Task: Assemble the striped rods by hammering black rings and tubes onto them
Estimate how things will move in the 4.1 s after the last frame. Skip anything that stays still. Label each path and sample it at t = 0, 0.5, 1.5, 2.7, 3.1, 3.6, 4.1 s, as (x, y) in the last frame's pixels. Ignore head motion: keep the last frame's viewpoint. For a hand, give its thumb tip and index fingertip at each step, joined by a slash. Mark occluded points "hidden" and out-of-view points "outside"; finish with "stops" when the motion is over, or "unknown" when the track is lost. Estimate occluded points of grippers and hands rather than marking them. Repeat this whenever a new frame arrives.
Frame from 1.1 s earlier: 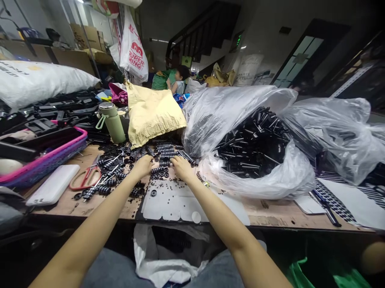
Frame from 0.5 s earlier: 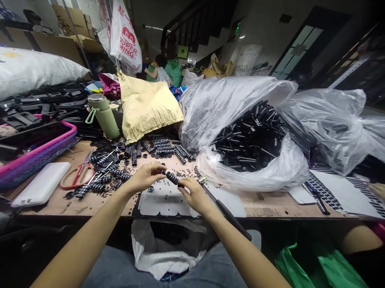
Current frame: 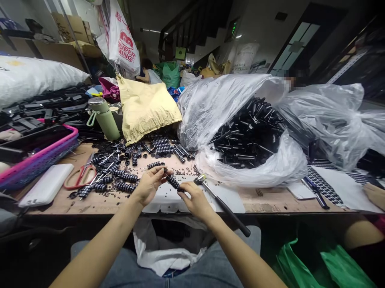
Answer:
black and white striped rod: (173, 182) (169, 184) (166, 188) (156, 186) (156, 190) (145, 186) (166, 191)
black and white striped rod: (156, 165) (156, 165) (156, 165) (156, 165) (156, 165) (155, 162) (175, 180)
left hand: (165, 170)/(166, 168) (164, 176)/(166, 172) (158, 177)/(164, 176) (160, 187)/(161, 178) (162, 188)/(162, 179) (152, 183)/(154, 179) (172, 190)/(173, 181)
right hand: (180, 193)/(176, 189) (174, 199)/(171, 196) (172, 204)/(169, 200) (163, 181)/(163, 177) (165, 189)/(159, 185) (167, 163)/(163, 158) (174, 184)/(172, 180)

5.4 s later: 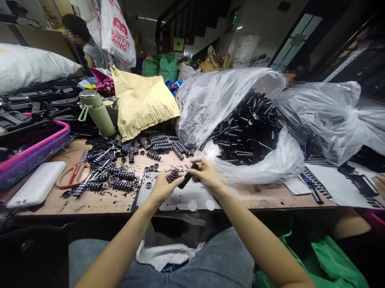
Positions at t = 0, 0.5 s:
black and white striped rod: (171, 177) (170, 193)
black and white striped rod: (174, 174) (174, 187)
black plastic tube: (188, 177) (179, 194)
right hand: (190, 167)/(191, 159) (178, 210)/(183, 171)

